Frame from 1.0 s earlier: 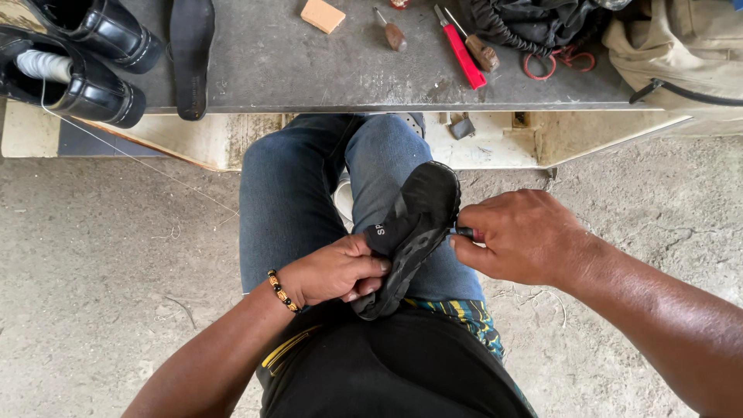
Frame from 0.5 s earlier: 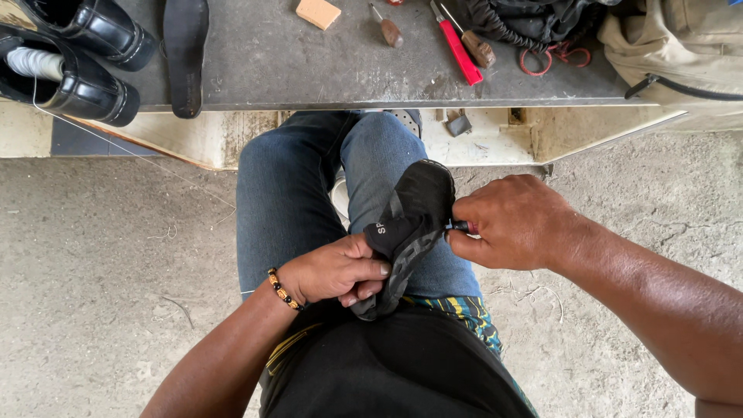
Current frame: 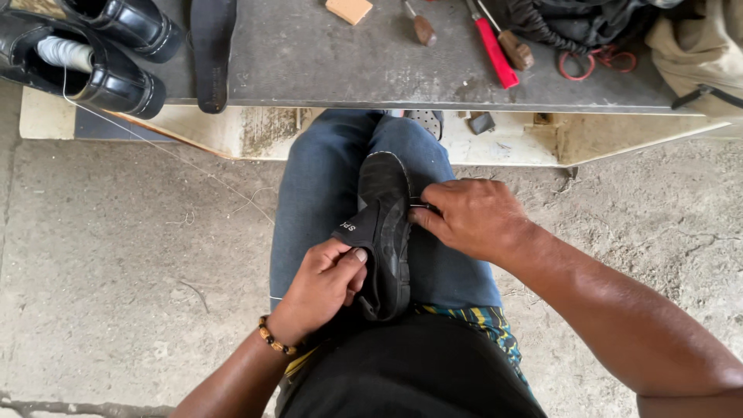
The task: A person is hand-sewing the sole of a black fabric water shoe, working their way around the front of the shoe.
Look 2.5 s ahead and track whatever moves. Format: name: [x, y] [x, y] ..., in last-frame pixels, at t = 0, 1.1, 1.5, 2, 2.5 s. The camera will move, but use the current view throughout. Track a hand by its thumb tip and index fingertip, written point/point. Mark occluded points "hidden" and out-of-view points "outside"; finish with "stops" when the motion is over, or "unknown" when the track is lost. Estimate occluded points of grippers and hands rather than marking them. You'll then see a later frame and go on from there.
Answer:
red-handled sewing awl: [425, 207] [438, 227] [424, 215] [497, 179] [424, 210]
white sewing thread: [250, 201] [330, 249] [386, 177] [405, 176] [270, 246]
left hand: [364, 262]/[374, 272] [368, 293]/[363, 264] [359, 289]/[340, 257] [394, 296]/[349, 289] [211, 265]/[207, 290]
right hand: [418, 220]/[434, 217] [428, 204]/[415, 219] [417, 213]/[406, 214] [488, 165]/[481, 172] [391, 230]/[426, 210]

